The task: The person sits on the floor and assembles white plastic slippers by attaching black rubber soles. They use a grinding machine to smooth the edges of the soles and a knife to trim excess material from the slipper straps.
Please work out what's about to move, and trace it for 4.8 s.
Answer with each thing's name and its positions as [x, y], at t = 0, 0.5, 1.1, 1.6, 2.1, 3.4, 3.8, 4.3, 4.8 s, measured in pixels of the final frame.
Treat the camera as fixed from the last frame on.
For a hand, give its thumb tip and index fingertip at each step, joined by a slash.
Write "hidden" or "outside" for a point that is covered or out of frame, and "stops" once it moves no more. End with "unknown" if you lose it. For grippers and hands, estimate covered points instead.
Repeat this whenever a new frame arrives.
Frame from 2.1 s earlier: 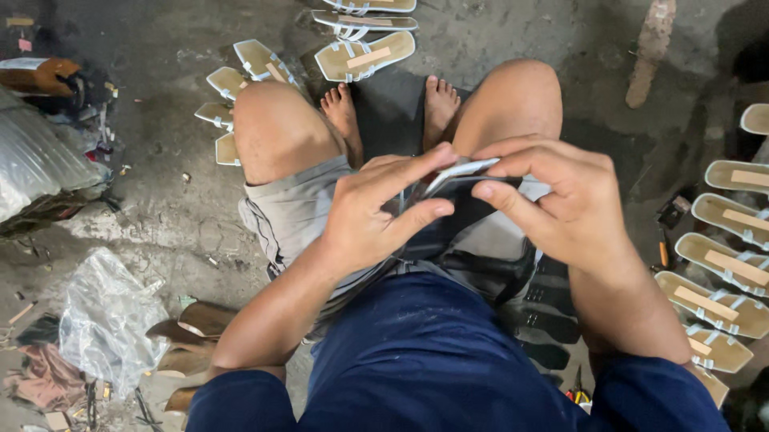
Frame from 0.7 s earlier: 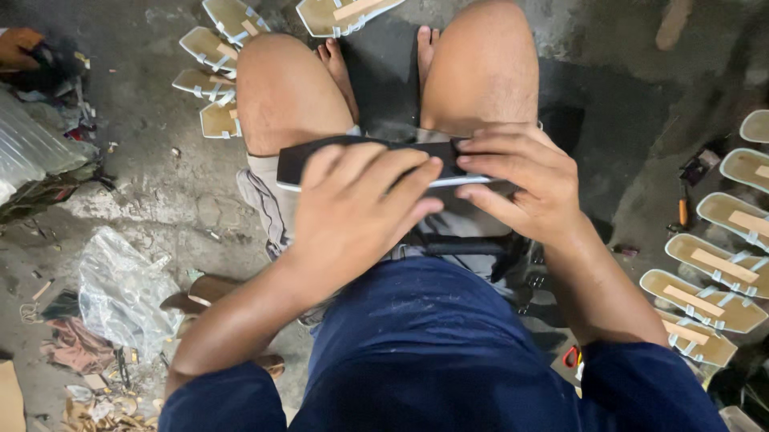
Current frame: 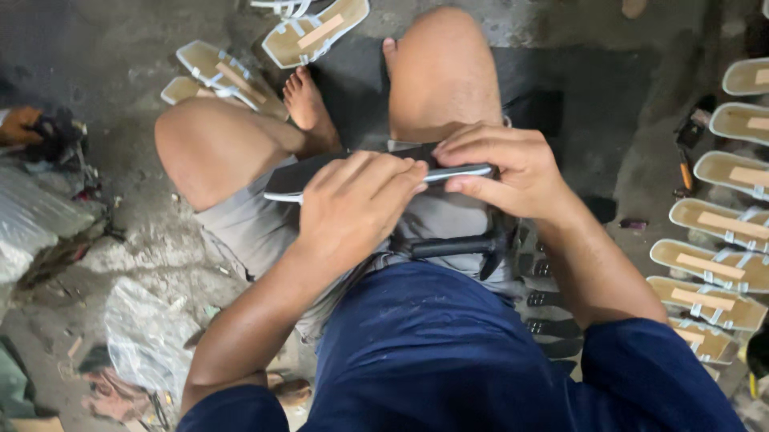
white slipper with black sole: [382, 175] [413, 173] [398, 172] [516, 198] [461, 200] [427, 148] [425, 136] [393, 110] [364, 155]
left hand: [418, 191]/[420, 172] [425, 186]/[427, 172] [457, 186]/[458, 164] [524, 315]/[531, 289] [421, 295]/[411, 263] [362, 243]/[352, 222] [382, 214]/[373, 190] [371, 200]/[355, 170] [357, 166]/[348, 141]
right hand: [448, 185]/[446, 161] [481, 181]/[473, 166] [489, 181]/[478, 159] [559, 328]/[567, 286] [480, 304]/[468, 257] [394, 208]/[388, 192] [397, 182]/[389, 173] [425, 194]/[424, 141] [393, 169]/[385, 153]

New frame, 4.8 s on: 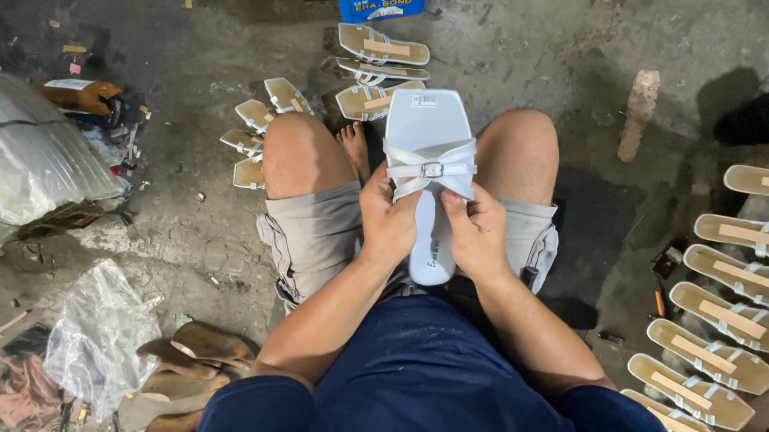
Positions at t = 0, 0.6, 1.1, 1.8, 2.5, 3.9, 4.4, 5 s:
white slipper with black sole: [430, 180] [436, 200] [410, 237] [406, 238] stops
black hammer-like tool: [526, 278] [530, 268] [532, 262] [547, 261] [530, 228] [466, 248] [469, 236] [468, 241]
left hand: [426, 184]/[425, 164] [422, 186]/[398, 133] [402, 226]/[383, 155] [404, 239]/[399, 177] [404, 266]/[394, 175] [398, 270]/[394, 190] [405, 258]/[404, 197] [405, 258]/[397, 179]
right hand: [448, 197]/[441, 187] [445, 224]/[451, 217] [460, 297]/[457, 271] [532, 273]/[569, 240] [530, 242]/[577, 197] [429, 271]/[420, 257] [435, 262]/[426, 252] [435, 263]/[428, 251]

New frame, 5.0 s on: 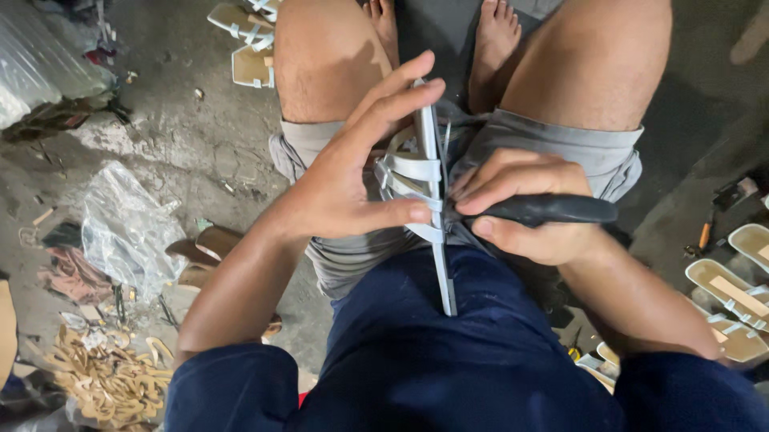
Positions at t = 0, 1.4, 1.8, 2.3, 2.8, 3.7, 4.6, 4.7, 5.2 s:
white slipper with black sole: [430, 192] [465, 156] [462, 164] [466, 179] [454, 196] [431, 209] [443, 195] [444, 193] [436, 197]
black hammer-like tool: [535, 210] [588, 195] [580, 222] [610, 195] [590, 248] [518, 268] [529, 255] [530, 254] [536, 270]
left hand: [433, 219]/[431, 97] [466, 215]/[477, 111] [466, 198]/[479, 124] [474, 189]/[487, 147] [464, 253]/[500, 132] [437, 262]/[467, 219] [441, 276]/[455, 169] [442, 272]/[458, 171] [458, 246]/[468, 177]
right hand: [474, 224]/[468, 208] [507, 216]/[497, 197] [503, 213]/[501, 195] [519, 202]/[516, 179] [504, 253]/[500, 232] [463, 261]/[461, 250] [476, 272]/[465, 257] [477, 274]/[466, 259] [475, 272]/[486, 221]

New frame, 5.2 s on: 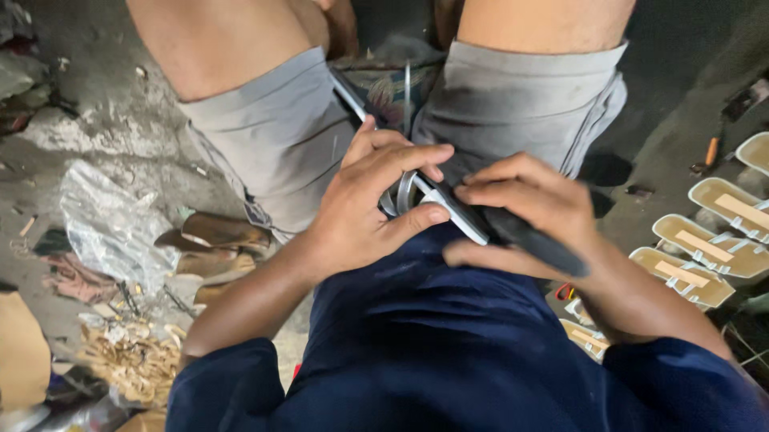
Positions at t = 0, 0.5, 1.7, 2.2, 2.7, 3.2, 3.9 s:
white slipper with black sole: [408, 170] [408, 159] [429, 154] [436, 156] [444, 168] [445, 188] [459, 172]
black hammer-like tool: [529, 238] [534, 244] [535, 236] [547, 221] [545, 219] [544, 215] [520, 213]
left hand: [440, 221]/[439, 143] [421, 241]/[406, 101] [434, 263]/[459, 193] [422, 239]/[426, 109] [418, 230]/[428, 92] [429, 225]/[433, 113] [438, 206]/[445, 12]
right hand: [464, 247]/[468, 190] [469, 262]/[463, 237] [472, 261]/[464, 248] [486, 244]/[477, 229] [477, 239]/[470, 225] [475, 238]/[465, 222] [531, 227]/[519, 158]

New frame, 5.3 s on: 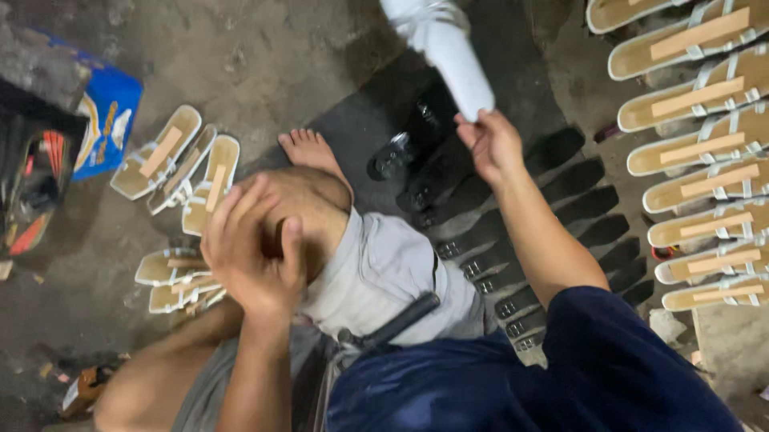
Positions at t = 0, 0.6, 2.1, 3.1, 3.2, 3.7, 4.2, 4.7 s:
white slipper with black sole: [442, 42] outside stops
black rubber sole: [411, 132] [411, 132] outside outside outside outside [2, 191] [287, 273]
white slipper with tan underside: [184, 168] [184, 168] [184, 168] [184, 168] [184, 168] [184, 168] [184, 168] [204, 159]
left hand: [294, 212]/[270, 192] [306, 203]/[293, 186] outside [7, 215]/outside [13, 213]/outside outside outside [219, 321]/[222, 298]
right hand: [483, 108]/[471, 102] [475, 56]/[494, 49] outside outside outside outside outside [269, 144]/[254, 141]

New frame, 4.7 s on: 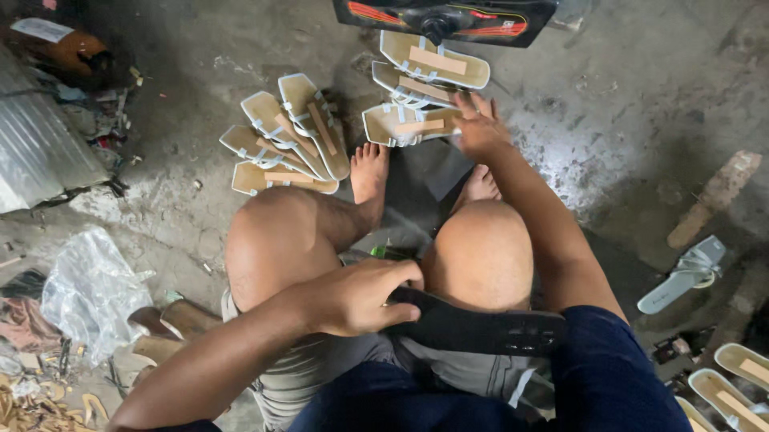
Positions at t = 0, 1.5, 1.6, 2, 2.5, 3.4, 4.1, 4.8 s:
black rubber sole: [478, 326] [520, 313] [520, 313] [520, 313] [520, 313] [693, 421] [491, 415] [483, 401]
white slipper with tan underside: [418, 86] hidden outside outside outside outside outside outside
left hand: [420, 318]/[421, 288] [530, 97]/[507, 35] [528, 96]/[504, 36] [523, 99]/[502, 39] [500, 72]/outside [448, 380]/[454, 322] [424, 420]/[472, 361] outside/[477, 378]

